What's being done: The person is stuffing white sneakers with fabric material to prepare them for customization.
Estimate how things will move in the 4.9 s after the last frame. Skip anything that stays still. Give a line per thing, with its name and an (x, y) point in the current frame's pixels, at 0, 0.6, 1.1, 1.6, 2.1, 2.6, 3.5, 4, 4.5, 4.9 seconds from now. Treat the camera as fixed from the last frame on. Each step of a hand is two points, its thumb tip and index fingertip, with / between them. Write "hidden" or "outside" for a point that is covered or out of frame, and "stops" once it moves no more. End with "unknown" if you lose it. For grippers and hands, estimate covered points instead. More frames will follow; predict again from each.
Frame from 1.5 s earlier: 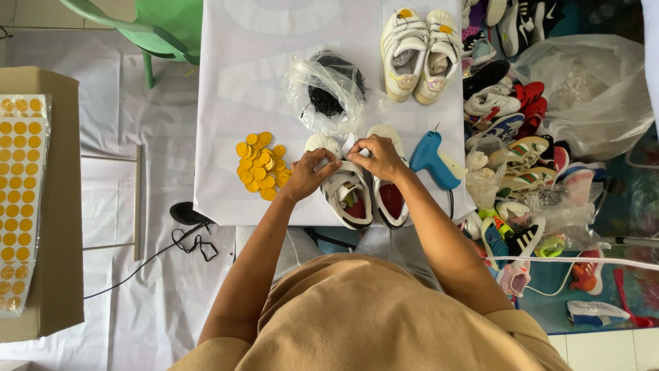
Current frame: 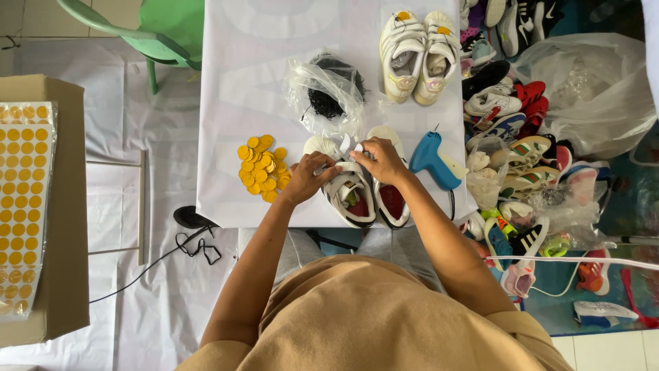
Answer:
right hand: (353, 155)/(360, 162) (355, 146)/(363, 156) (345, 171)/(356, 155) (349, 151)/(361, 158) (404, 260)/(412, 257) (472, 354)/(472, 352) unknown

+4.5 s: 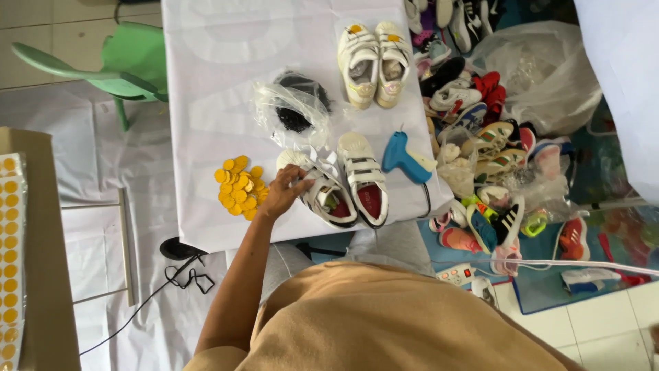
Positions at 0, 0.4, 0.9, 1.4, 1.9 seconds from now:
right hand: outside/(493, 364) (498, 365)/(484, 346) (439, 328)/(423, 303) (327, 179)/(326, 185) (312, 165)/(319, 155)

